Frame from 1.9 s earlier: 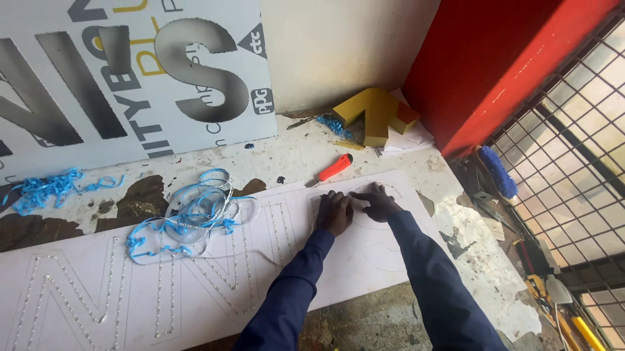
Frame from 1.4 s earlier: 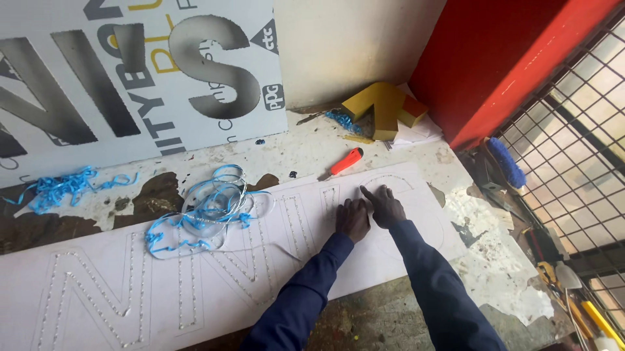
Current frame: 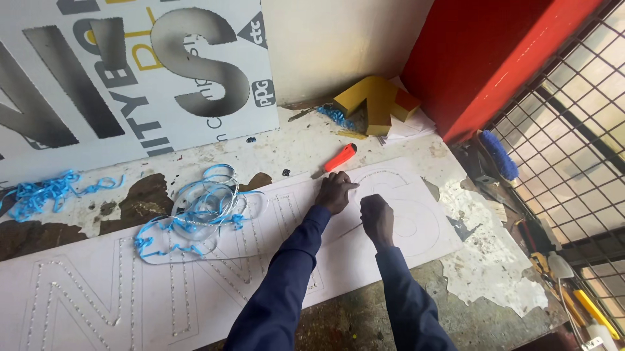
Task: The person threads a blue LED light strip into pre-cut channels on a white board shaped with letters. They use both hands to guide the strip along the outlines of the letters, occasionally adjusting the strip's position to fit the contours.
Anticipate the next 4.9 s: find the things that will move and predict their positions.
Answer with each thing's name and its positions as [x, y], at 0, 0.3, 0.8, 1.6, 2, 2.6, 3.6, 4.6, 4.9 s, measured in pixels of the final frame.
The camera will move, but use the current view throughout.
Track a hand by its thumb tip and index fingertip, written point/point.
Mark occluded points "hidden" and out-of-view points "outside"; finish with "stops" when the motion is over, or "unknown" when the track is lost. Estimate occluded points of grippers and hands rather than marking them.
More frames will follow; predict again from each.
left hand: [346, 191]/[357, 189] [345, 192]/[358, 189] [345, 197]/[359, 190] [350, 205]/[357, 190] [351, 206]/[357, 193] [352, 209]/[358, 197] [354, 204]/[358, 192] [350, 206]/[357, 198] [349, 207]/[357, 200]
right hand: [363, 201]/[363, 201] [362, 208]/[364, 199] [359, 212]/[360, 204] [359, 212]/[360, 205] [360, 214]/[361, 207] [366, 219]/[367, 215] [368, 223]/[367, 223] [369, 227]/[368, 224] [381, 221]/[380, 219]

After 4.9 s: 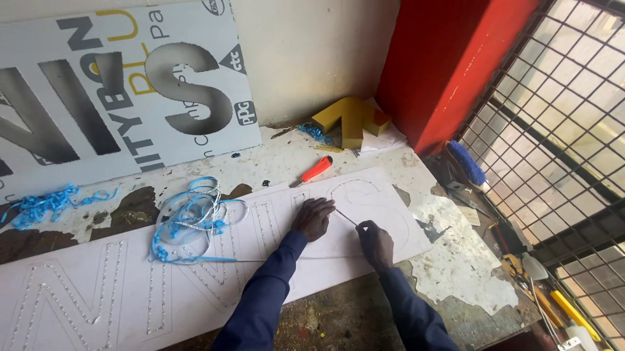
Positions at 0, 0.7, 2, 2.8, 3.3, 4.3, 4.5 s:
left hand: [328, 215]/[337, 209] [335, 208]/[338, 208] [338, 210]/[339, 210] [336, 204]/[337, 203] [335, 205]/[337, 204] [336, 210]/[338, 209] [334, 214]/[340, 212]
right hand: [359, 227]/[359, 226] [363, 220]/[364, 222] [361, 231]/[356, 229] [364, 223]/[362, 224] [364, 220]/[363, 221] [369, 220]/[371, 222] [370, 219]/[372, 222]

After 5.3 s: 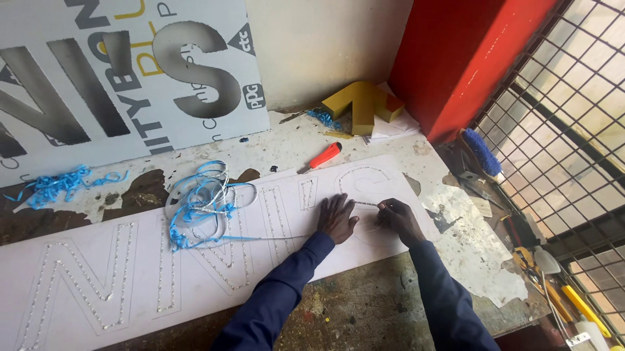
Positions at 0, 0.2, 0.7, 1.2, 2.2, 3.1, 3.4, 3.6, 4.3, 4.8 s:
left hand: [360, 216]/[354, 200] [360, 217]/[355, 203] [361, 220]/[355, 203] [366, 221]/[356, 201] [370, 221]/[360, 201] [381, 224]/[376, 203] [388, 225]/[378, 209] [398, 232]/[384, 208] [365, 226]/[355, 202] [353, 209]/[342, 185]
right hand: [377, 203]/[375, 207] [382, 206]/[385, 209] [388, 203]/[393, 205] stops

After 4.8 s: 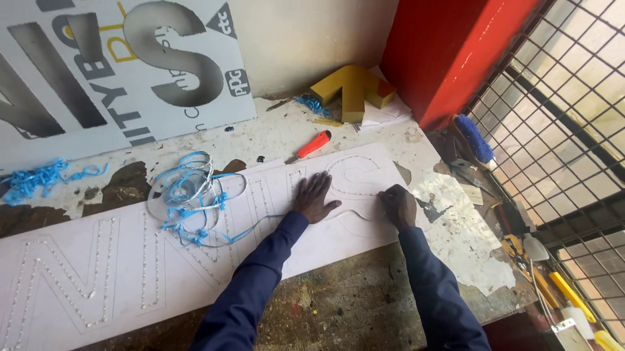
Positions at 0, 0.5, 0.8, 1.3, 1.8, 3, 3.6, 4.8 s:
left hand: [342, 201]/[331, 176] [344, 189]/[335, 176] [347, 183]/[337, 178] [348, 177]/[338, 168] [378, 176]/[366, 161] [366, 204]/[369, 193] [375, 209]/[375, 190] [378, 218]/[375, 198]
right hand: [380, 192]/[385, 193] [383, 192]/[387, 195] [383, 191]/[386, 195] [382, 195]/[384, 198] [380, 192]/[383, 196] [383, 196]/[381, 190] [389, 201]/[385, 197] [385, 200]/[384, 198]

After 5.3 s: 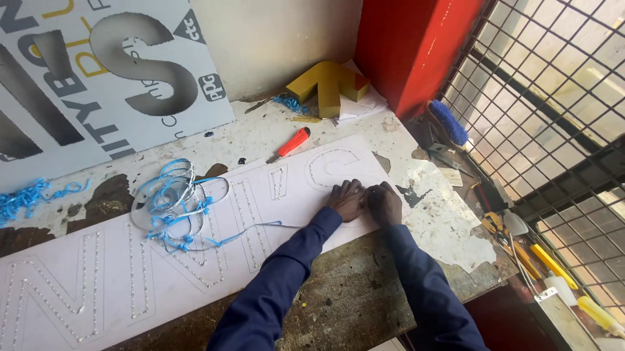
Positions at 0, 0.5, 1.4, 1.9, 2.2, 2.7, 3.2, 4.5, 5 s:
blue and white LED light strip: [182, 207] [181, 205] [177, 209] [181, 204] [178, 205] [174, 210] [175, 211] [173, 212] [170, 214]
left hand: [363, 203]/[364, 192] [357, 202]/[366, 190] [355, 208]/[367, 192] [374, 225]/[371, 209] [371, 225]/[365, 221] [360, 218]/[357, 220] [356, 213]/[350, 220] [356, 213]/[349, 219] [349, 217]/[341, 223]
right hand: [369, 192]/[367, 190] [370, 202]/[369, 188] [371, 208]/[369, 200] [381, 208]/[376, 190] [374, 207]/[374, 196] [372, 203]/[369, 199] [368, 204]/[369, 201] [362, 210]/[370, 202] [356, 213]/[369, 205]

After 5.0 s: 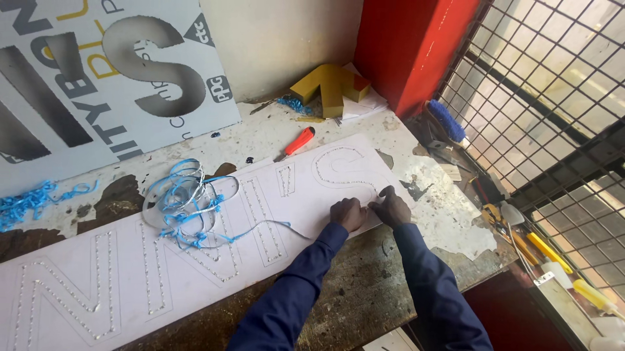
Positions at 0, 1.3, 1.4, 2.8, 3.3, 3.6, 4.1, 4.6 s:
left hand: [364, 206]/[356, 212] [349, 202]/[340, 206] [348, 203]/[342, 206] [344, 195]/[341, 198] [346, 192]/[340, 194] [343, 193]/[342, 195] [347, 199]/[342, 194] [350, 200]/[344, 193]
right hand: [369, 203]/[382, 195] [366, 204]/[378, 199] [364, 205]/[377, 199] [365, 232]/[349, 206] [362, 229]/[351, 208] [361, 223]/[350, 207] [367, 216]/[354, 207] [371, 212]/[359, 206]

